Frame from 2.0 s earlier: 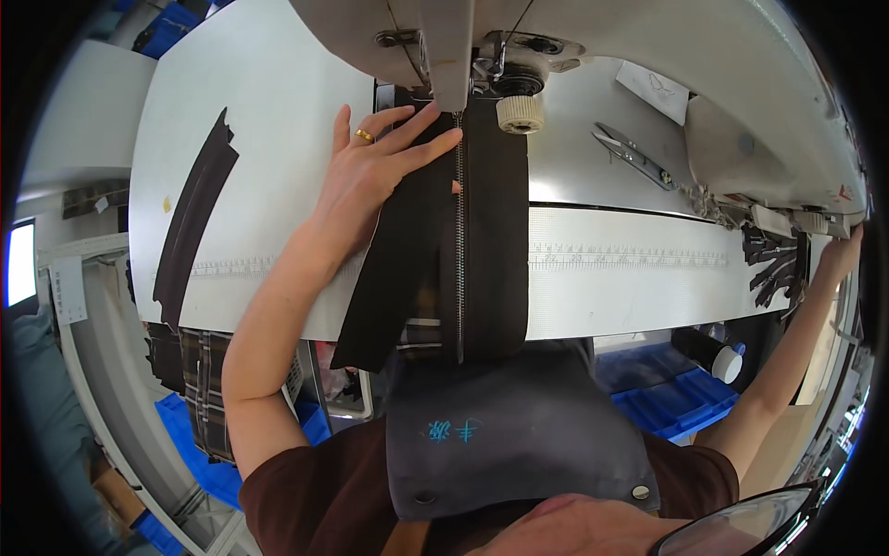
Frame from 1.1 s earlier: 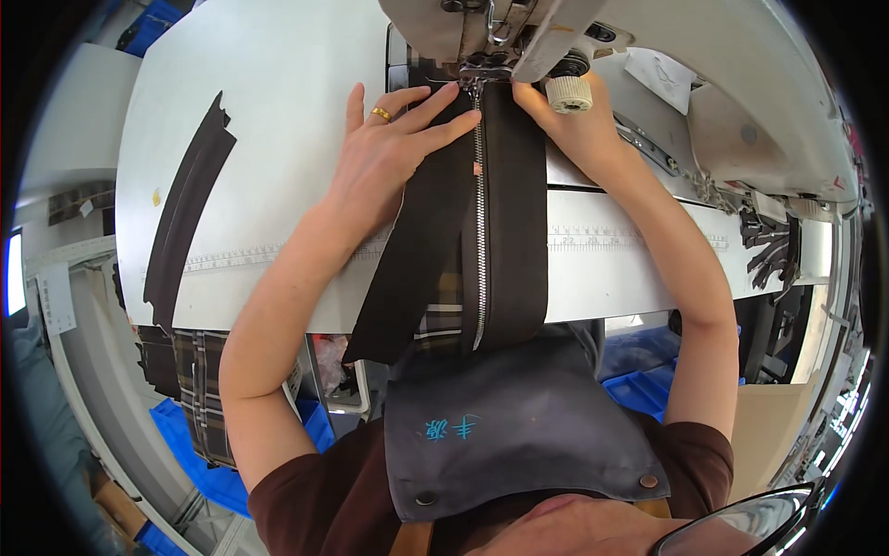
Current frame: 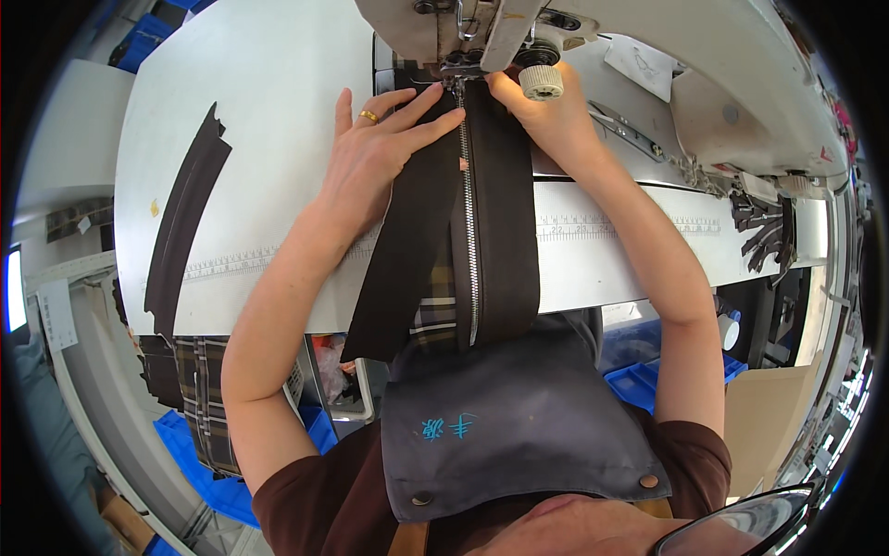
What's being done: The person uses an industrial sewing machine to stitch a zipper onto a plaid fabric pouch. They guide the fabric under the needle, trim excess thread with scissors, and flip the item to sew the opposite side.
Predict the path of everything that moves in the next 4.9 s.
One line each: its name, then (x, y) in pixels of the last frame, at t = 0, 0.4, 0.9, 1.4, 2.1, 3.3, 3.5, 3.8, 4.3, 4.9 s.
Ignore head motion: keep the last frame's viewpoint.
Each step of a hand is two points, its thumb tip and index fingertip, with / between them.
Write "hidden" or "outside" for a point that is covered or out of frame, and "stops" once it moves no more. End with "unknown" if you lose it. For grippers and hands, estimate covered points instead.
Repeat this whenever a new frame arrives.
left hand: (407, 154)/(458, 113) (404, 154)/(458, 112) (421, 160)/(459, 113) (411, 152)/(460, 112) (401, 160)/(458, 123) (403, 153)/(453, 114) (404, 153)/(451, 117) (401, 159)/(450, 123) (407, 162)/(455, 123) (425, 173)/(441, 128)
right hand: (477, 78)/(491, 78) (477, 71)/(469, 84) (460, 76)/(473, 86) (475, 91)/(481, 84) (466, 107)/(472, 95) (545, 46)/(504, 93) (540, 49)/(506, 97) (540, 47)/(504, 99) (524, 60)/(506, 98) (487, 118)/(468, 103)

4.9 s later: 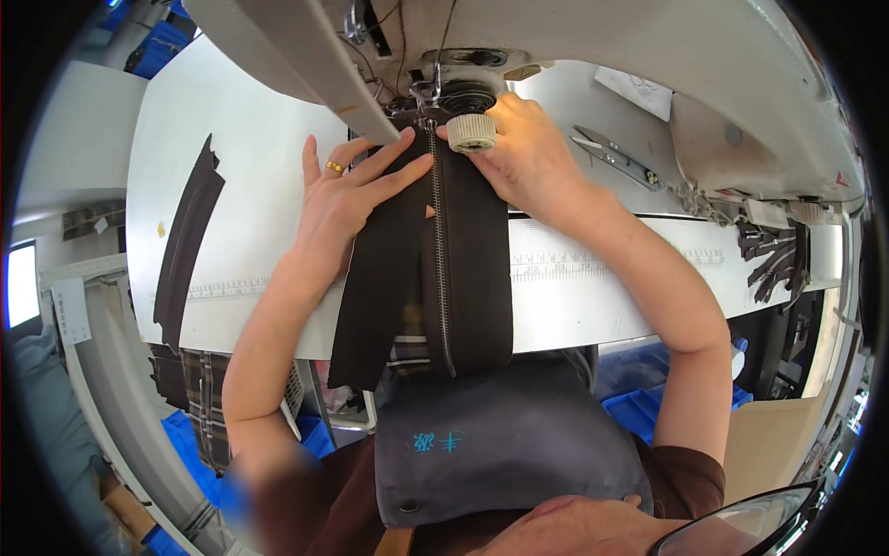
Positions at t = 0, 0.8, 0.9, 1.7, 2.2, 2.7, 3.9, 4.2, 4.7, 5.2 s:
dark brown fabric strip: (381, 261) (380, 262) (380, 262) (383, 262) (387, 259) (387, 259) (426, 332) (424, 332) (421, 329) (375, 307)
metal thread snips: (618, 158) (618, 158) (618, 158) (618, 158) (618, 158) (618, 158) (618, 158) (618, 158) (625, 196) (462, 313)
left hand: (407, 206)/(423, 160) (408, 208)/(427, 162) (406, 206)/(426, 162) (397, 199)/(433, 160) (393, 193)/(435, 155) (405, 199)/(435, 157) (420, 289)/(450, 263) (417, 286)/(450, 256) (420, 279)/(448, 242) (420, 236)/(435, 224)

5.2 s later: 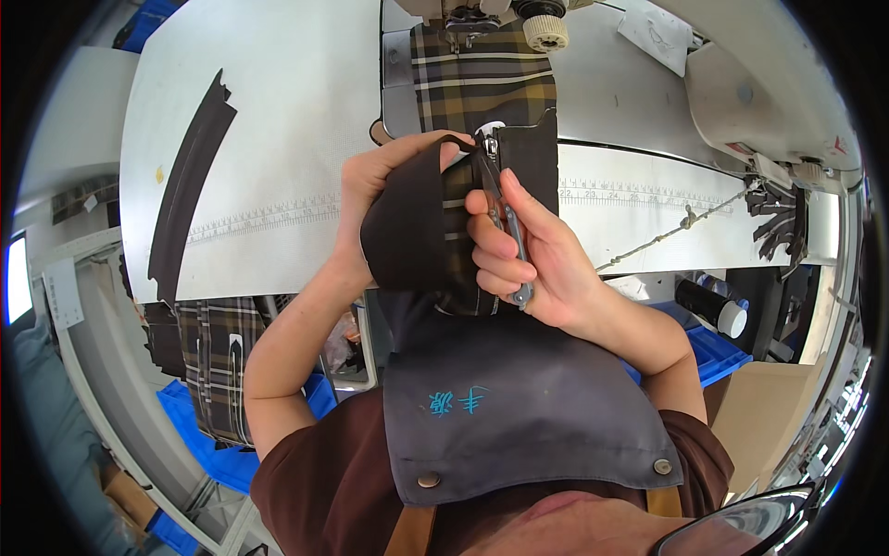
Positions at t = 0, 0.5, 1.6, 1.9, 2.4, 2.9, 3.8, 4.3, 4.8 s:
plaid fabric pouch panel with zipper: (497, 146) (495, 142) (488, 139) (482, 165) (482, 165) (482, 165) (482, 165) (497, 186) (487, 342)
dark brown fabric strip: (403, 229) (401, 231) (386, 229) (343, 227) (321, 242) (422, 239) (413, 245) (229, 197) (229, 197)
metal thread snips: (507, 222) (499, 212) (494, 207) (517, 198) (640, 140) stops
left hand: (456, 153)/(468, 146) (454, 171)/(465, 150) (445, 152)/(462, 154) (388, 122)/(417, 118) (369, 152)/(394, 135) (424, 208)/(452, 186) (402, 203)/(422, 183) (397, 166)/(379, 94) (464, 271)/(484, 265)
right hand: (520, 171)/(471, 207) (503, 165)/(464, 192) (497, 152)/(459, 179) (531, 145)/(481, 173) (493, 162)/(477, 124) (474, 161)/(450, 150) (503, 147)/(492, 146) (524, 88)/(531, 63) (549, 334)/(552, 334)

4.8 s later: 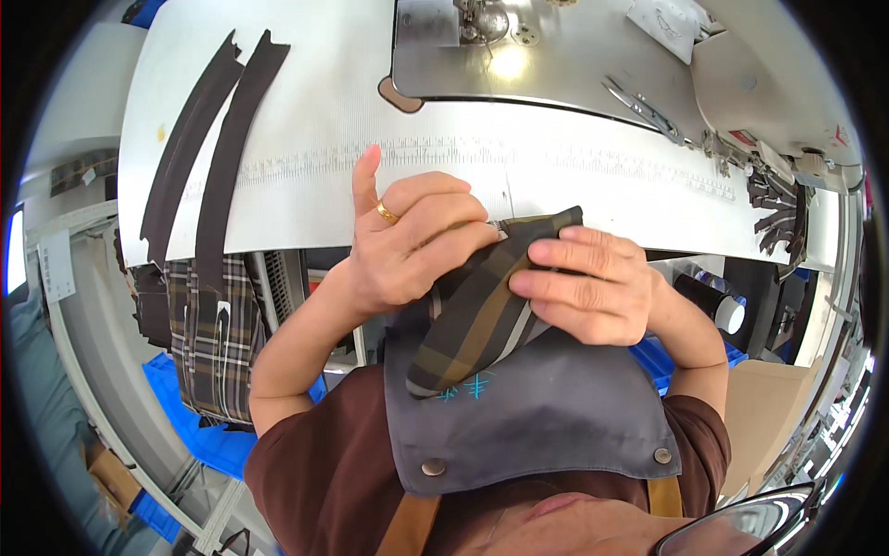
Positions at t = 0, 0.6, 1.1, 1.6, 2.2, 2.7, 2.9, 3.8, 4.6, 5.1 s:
plaid fabric pouch panel with zipper: (489, 299) (546, 282) (486, 260) (459, 281) (431, 261) (434, 260) (436, 260) (444, 147) (440, 140) (425, 127)
left hand: (467, 227)/(489, 219) (494, 285)/(508, 303) (473, 231)/(489, 199) (462, 264)/(485, 236) (445, 241)/(458, 214) (447, 232)/(454, 216) (450, 234)/(456, 217) (387, 47)/(409, 31) (427, 29)/(414, 9) (447, 28)/(446, 1)
right hand: (553, 299)/(556, 298) (580, 272)/(575, 244) (543, 154)/(531, 132) (517, 56)/(523, 52) (501, 69)/(502, 72) (645, 161)/(648, 161) (701, 181)/(701, 177) (539, 204)/(503, 178) (635, 99)/(635, 42) (499, 177)/(461, 141)

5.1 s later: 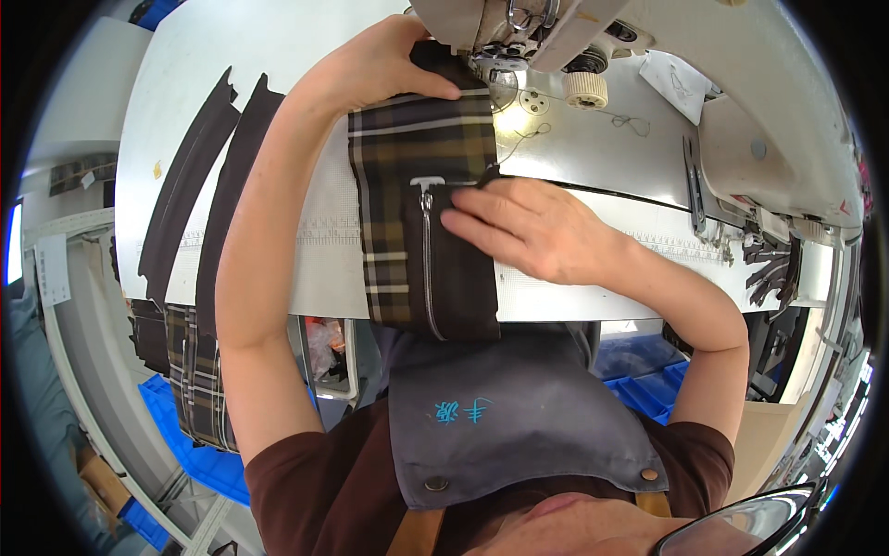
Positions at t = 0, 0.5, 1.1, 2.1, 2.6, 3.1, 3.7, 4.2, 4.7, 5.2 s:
plaid fabric pouch panel with zipper: (425, 202) (457, 194) (476, 186) (477, 193) (482, 180) stops
dark brown fabric strip: (226, 188) (226, 188) (226, 188) (226, 188) (226, 188) (226, 188) (226, 188) (226, 188) (226, 188) (264, 123)
left hand: (451, 83)/(451, 50) (456, 28)/outside (424, 115)/(423, 87) (436, 152)/(459, 125) (447, 120)/(454, 88) (460, 141)/(471, 109) (461, 143)/(468, 116) (459, 149)/(469, 121) (452, 134)/(467, 109) (276, 154)/(273, 132)
right hand: (497, 249)/(460, 215) (524, 191)/(490, 160) (528, 162)/(516, 134) (514, 202)/(512, 191) (520, 142)/(510, 127) (516, 146)/(507, 127) (511, 148)/(504, 121) (496, 158)/(487, 120) stops

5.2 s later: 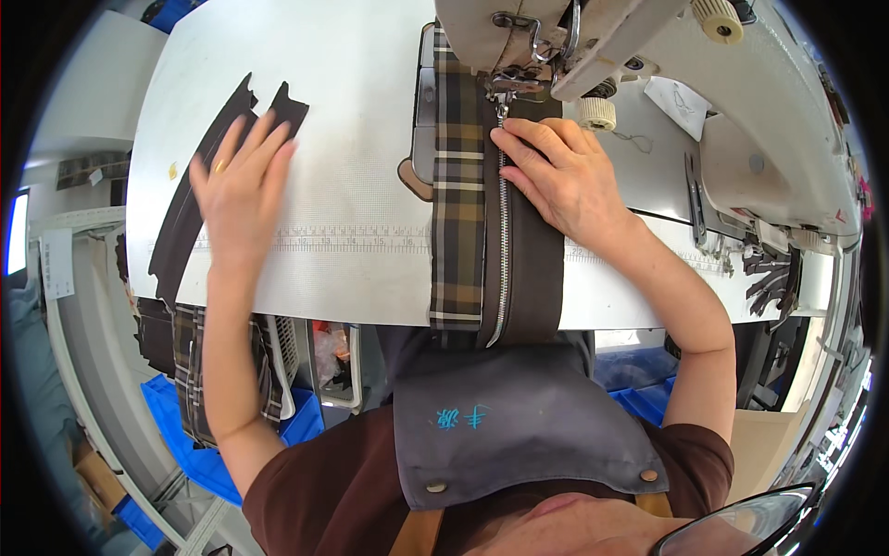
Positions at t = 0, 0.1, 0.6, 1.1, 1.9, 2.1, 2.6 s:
plaid fabric pouch panel with zipper: (496, 192) (493, 194) (496, 200) (505, 214) stops
dark brown fabric strip: (278, 132) (260, 172) (374, 293) (453, 245) (444, 222) (443, 219) (453, 223)
left hand: (294, 163)/(291, 141) (281, 224)/(278, 193) (358, 330)/(382, 273) (447, 167)/(485, 129) (445, 141)/(471, 122) (444, 141)/(469, 123) (433, 157)/(490, 128)

